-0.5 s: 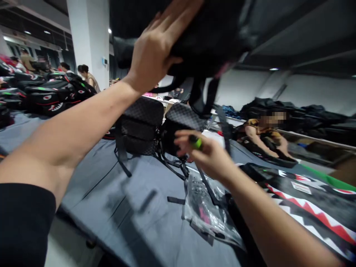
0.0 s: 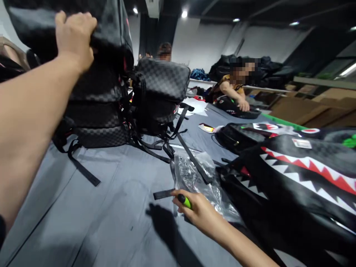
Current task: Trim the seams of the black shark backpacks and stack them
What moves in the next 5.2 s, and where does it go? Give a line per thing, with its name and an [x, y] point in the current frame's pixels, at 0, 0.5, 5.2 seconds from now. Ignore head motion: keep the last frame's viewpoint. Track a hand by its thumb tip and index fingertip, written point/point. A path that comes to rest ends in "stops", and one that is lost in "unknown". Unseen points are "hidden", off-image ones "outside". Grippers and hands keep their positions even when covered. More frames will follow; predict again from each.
black checkered shark backpack: [72, 31] [84, 31] [84, 31]
black checkered shark backpack: [303, 193] outside outside
green pen-shaped trimming tool: [185, 201] outside outside
left hand: [99, 46]/[93, 30] [115, 182]/[125, 163] outside
right hand: [176, 199]/[169, 195] outside/[352, 253] outside

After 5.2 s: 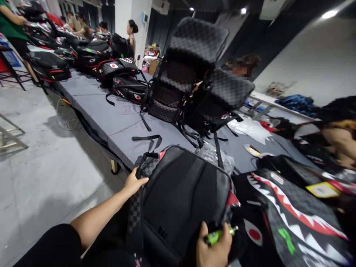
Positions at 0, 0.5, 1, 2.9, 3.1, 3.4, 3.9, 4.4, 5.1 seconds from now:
black checkered shark backpack: [186, 200] [176, 197] [170, 193] [178, 184] [179, 183] [181, 183] [176, 182] [173, 190] [177, 183]
green pen-shaped trimming tool: [218, 236] [218, 233] [203, 239] hidden hidden hidden [203, 176] [240, 214] [225, 226]
left hand: [145, 177]/[141, 167] [201, 214]/[213, 208] [211, 210]/[200, 195] [205, 205]/[197, 200] [205, 208]/[198, 199] [209, 186]/[203, 178] [199, 170]/[194, 163] [201, 195]/[204, 189] [211, 210]/[200, 201]
right hand: [202, 220]/[223, 219] [207, 223]/[221, 223] [196, 228]/[210, 225] unknown

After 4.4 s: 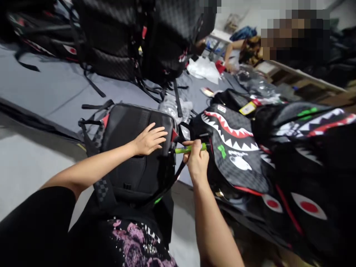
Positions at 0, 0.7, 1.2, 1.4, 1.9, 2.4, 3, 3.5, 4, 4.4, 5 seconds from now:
black checkered shark backpack: [138, 152] [138, 144] [139, 143] [138, 143] [138, 143] [139, 146] [138, 152] [145, 175] [155, 190] [153, 183] [153, 187]
green pen-shaped trimming tool: [190, 149] [182, 163] [182, 161] [182, 160] [182, 161] [183, 161] [187, 170] [210, 185] [163, 172] [170, 178] [172, 167]
left hand: [161, 146]/[165, 141] [169, 155]/[163, 152] [169, 154]/[163, 150] [169, 155]/[162, 150] [170, 155]/[163, 150] [169, 154]/[162, 150] [171, 151]/[159, 142] [182, 142]/[160, 143] [148, 145]/[152, 141] [155, 144]/[159, 129] [152, 154]/[166, 127]
right hand: [193, 139]/[182, 143] [173, 154]/[173, 158] [173, 153]/[173, 158] [173, 152]/[173, 157] [173, 152]/[173, 157] [173, 152]/[173, 157] [178, 161]/[178, 161] [192, 164]/[191, 155] [159, 159]/[155, 151] [159, 167]/[158, 159] [163, 164]/[163, 159]

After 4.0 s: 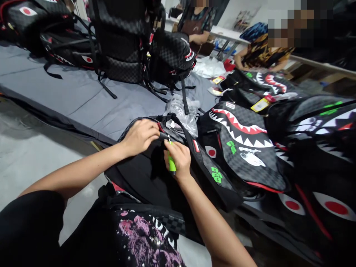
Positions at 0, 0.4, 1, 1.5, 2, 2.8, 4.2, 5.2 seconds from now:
black checkered shark backpack: [164, 177] [161, 172] [161, 177] [162, 176] [159, 175] [157, 173] [158, 170] [157, 173]
green pen-shaped trimming tool: [171, 161] [177, 166] [180, 158] [175, 155] [175, 152] [170, 151] stops
left hand: [157, 136]/[161, 133] [164, 138]/[167, 124] [161, 148]/[174, 122] [162, 145]/[174, 121] [160, 144]/[174, 121] [161, 142]/[173, 123] [161, 140]/[172, 123] [154, 145]/[169, 121]
right hand: [167, 150]/[163, 141] [167, 156]/[166, 149] [171, 155]/[171, 151] [168, 154]/[164, 152] [168, 153]/[167, 151] [165, 153]/[161, 149] [165, 148]/[164, 149] [166, 148]/[166, 150]

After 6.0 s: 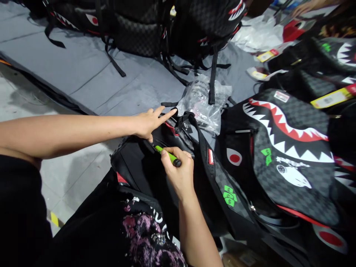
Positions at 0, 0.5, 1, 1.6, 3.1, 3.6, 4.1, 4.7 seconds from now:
black checkered shark backpack: [167, 178] [169, 177] [165, 173] [162, 173] stops
green pen-shaped trimming tool: [168, 156] [168, 155] [161, 146] stops
left hand: [148, 138]/[175, 111] [150, 135]/[174, 112] [147, 131]/[176, 112] stops
right hand: [163, 151]/[161, 154] [163, 151]/[162, 152] [155, 144]/[155, 142] [157, 144]/[157, 141] [156, 145]/[154, 139] [157, 146]/[155, 140] stops

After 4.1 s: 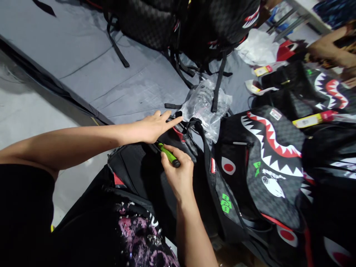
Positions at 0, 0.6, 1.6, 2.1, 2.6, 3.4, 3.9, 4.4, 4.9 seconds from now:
black checkered shark backpack: [162, 183] [163, 183] [170, 171] [168, 174] [169, 176] [177, 188] [164, 178] [162, 176] [166, 177]
green pen-shaped trimming tool: [169, 155] [168, 153] [194, 130] [214, 136] [229, 140] [209, 167] [174, 146] hidden hidden
black and pink card: hidden hidden [188, 127] [204, 134] [213, 144] [190, 146] [164, 141] hidden hidden
left hand: [154, 132]/[183, 117] [153, 132]/[182, 117] [150, 130]/[180, 116] [149, 130]/[178, 116] [150, 130]/[179, 116] [191, 151]/[181, 148] [143, 147]/[141, 126] [144, 144]/[142, 126] [144, 143]/[142, 122]
right hand: [164, 153]/[162, 147] [163, 152]/[162, 146] [186, 134]/[190, 130] [207, 138]/[207, 141] [220, 141]/[220, 144] [194, 154]/[189, 155] [178, 148]/[167, 144] [169, 142]/[161, 139] [197, 155]/[189, 155]

